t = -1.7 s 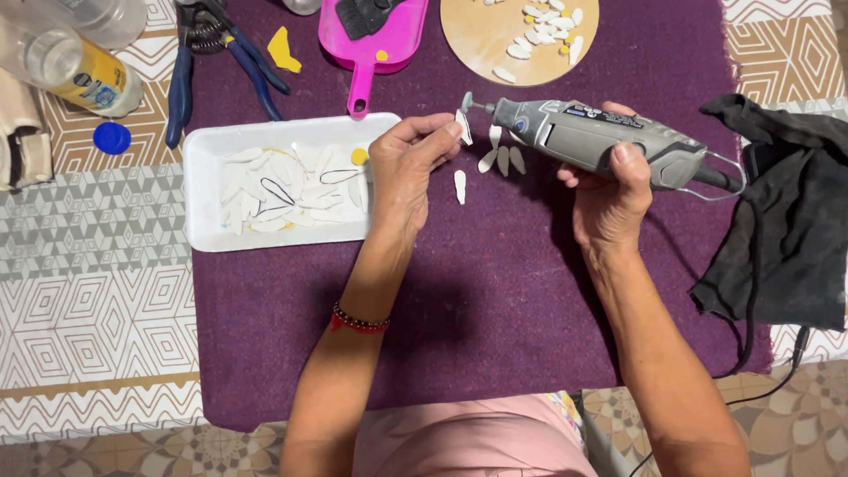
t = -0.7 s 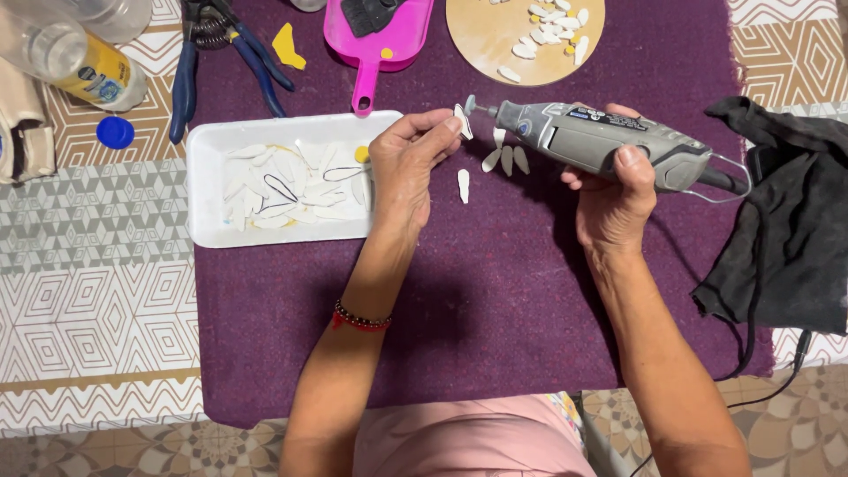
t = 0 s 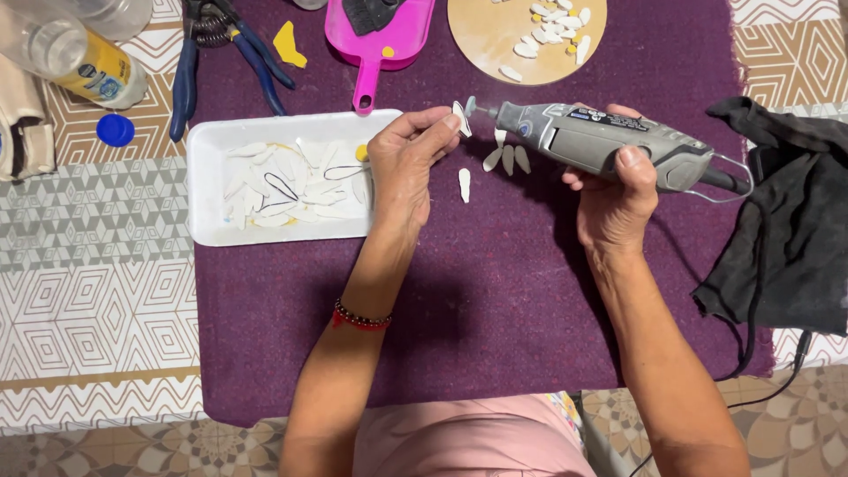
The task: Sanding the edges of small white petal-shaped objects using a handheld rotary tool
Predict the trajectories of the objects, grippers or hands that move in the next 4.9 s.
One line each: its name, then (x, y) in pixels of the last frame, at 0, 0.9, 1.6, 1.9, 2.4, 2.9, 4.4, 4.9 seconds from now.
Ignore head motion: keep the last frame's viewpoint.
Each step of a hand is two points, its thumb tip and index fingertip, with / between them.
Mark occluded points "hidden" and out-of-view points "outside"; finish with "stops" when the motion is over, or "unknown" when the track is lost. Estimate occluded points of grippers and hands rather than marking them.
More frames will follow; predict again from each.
left hand: (459, 121)/(446, 109) (455, 118)/(442, 106) (451, 116)/(439, 105) (450, 116)/(437, 105) (453, 117)/(440, 106) (457, 121)/(444, 109) (466, 129)/(455, 117) (470, 132)/(459, 119)
right hand: (627, 154)/(615, 105) (632, 148)/(605, 113) (632, 149)/(599, 121) (632, 147)/(601, 120) (632, 147)/(608, 111) (629, 153)/(614, 108) (638, 138)/(614, 115) (636, 147)/(622, 104)

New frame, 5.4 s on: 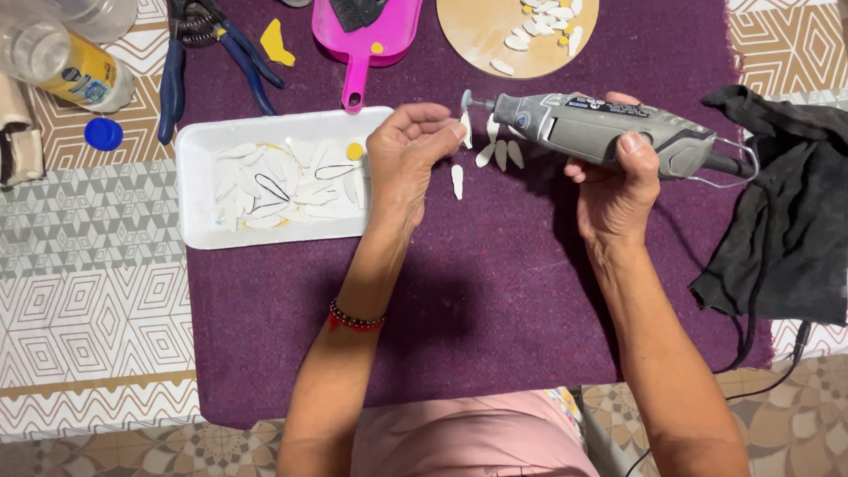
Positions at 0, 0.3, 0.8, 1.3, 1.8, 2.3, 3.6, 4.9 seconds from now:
left hand: (465, 130)/(448, 113) (462, 128)/(426, 103) stops
right hand: (628, 138)/(614, 94) (634, 139)/(618, 93) (636, 133)/(617, 94) (636, 131)/(610, 105) (636, 135)/(622, 92) (633, 133)/(616, 96) (632, 130)/(607, 108) (630, 132)/(601, 116)

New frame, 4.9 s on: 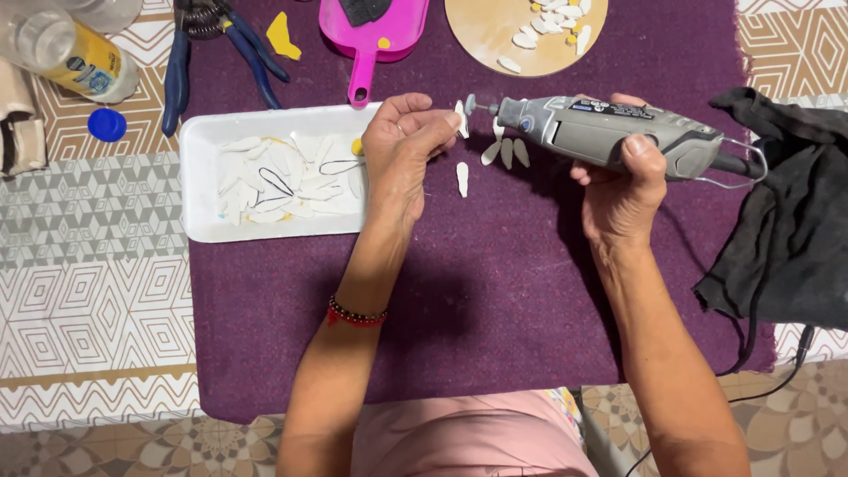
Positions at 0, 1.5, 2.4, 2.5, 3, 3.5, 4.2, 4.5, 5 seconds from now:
white petal piece with black outline: (461, 118) (453, 112) (445, 101) (450, 104) (454, 113) stops
left hand: (456, 120)/(428, 101) (446, 111)/(416, 97) (440, 107)/(424, 78) (444, 109)/(437, 91) (448, 120)/(441, 107) stops
right hand: (639, 130)/(610, 114) (633, 136)/(601, 117) (644, 144)/(626, 101) stops

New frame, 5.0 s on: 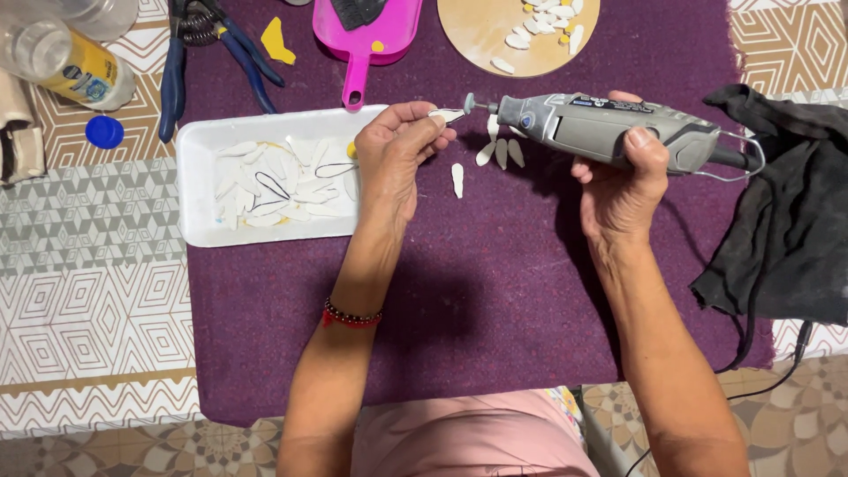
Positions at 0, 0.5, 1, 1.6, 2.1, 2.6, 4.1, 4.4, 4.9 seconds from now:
white petal piece with black outline: (447, 115) (446, 116) (446, 120) (465, 126) (465, 131) (464, 129) (461, 128) (459, 127) (455, 125)
left hand: (442, 124)/(435, 108) (441, 124)/(433, 107) (447, 130)/(441, 113) (466, 133)/(449, 104) (466, 138)/(456, 127) (464, 138)/(455, 127) (462, 136)/(453, 127) (460, 134)/(450, 124) (457, 131)/(448, 122)
right hand: (639, 134)/(620, 96) (636, 129)/(614, 99) (646, 134)/(629, 91) (650, 134)/(628, 90) (633, 134)/(616, 91) (633, 130)/(603, 106) (628, 140)/(611, 95) stops

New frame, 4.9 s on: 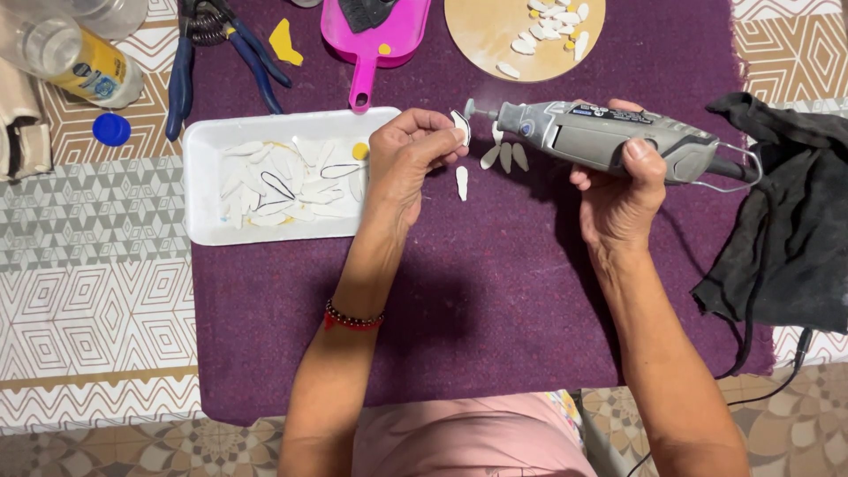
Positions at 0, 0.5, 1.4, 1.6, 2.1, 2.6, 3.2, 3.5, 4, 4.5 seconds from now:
left hand: (463, 134)/(454, 125) (461, 133)/(451, 124) (458, 137)/(444, 108) (458, 137)/(445, 111) (458, 137)/(446, 117) (459, 137)/(447, 119) (457, 137)/(446, 117) (457, 136)/(451, 107) (452, 130)/(452, 118) (450, 127)/(449, 114)

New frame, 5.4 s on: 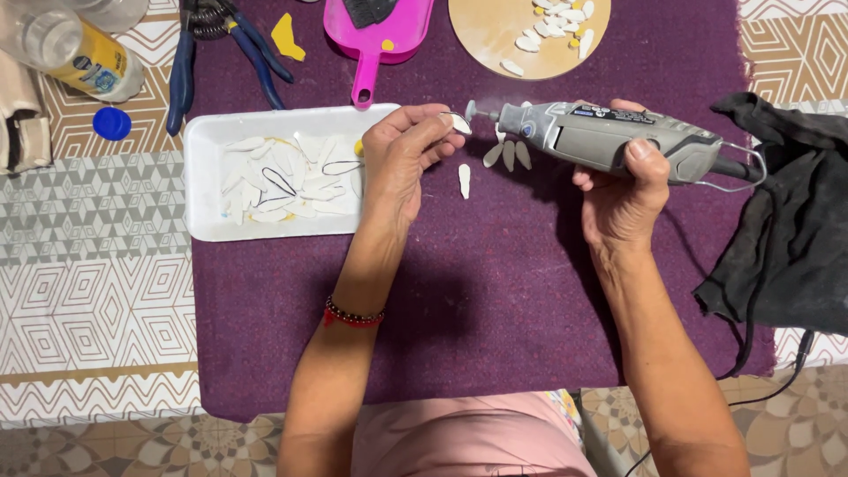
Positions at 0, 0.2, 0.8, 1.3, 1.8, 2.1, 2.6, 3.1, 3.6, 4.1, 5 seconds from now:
white petal piece with black outline: (458, 123) (458, 123) (455, 121) (456, 122) (458, 124) (460, 126) (466, 132) (464, 133) (459, 129) (456, 126) (432, 110)
left hand: (451, 122)/(448, 107) (450, 121)/(446, 107) (447, 120)/(444, 106) (448, 119)/(442, 106) (452, 122)/(448, 109) (452, 124)/(449, 110) (458, 130)/(455, 115) (457, 132)/(455, 116) (452, 128)/(448, 113) (448, 125)/(446, 111) (427, 112)/(422, 102)
right hand: (637, 148)/(619, 99) (637, 147)/(619, 99) (635, 146)/(619, 99) (640, 147)/(622, 101) (638, 145)/(621, 98) (636, 143)/(620, 97) (635, 145)/(617, 98) (636, 145)/(617, 98) (639, 140)/(612, 106) (637, 138)/(607, 117) (645, 142)/(623, 104)

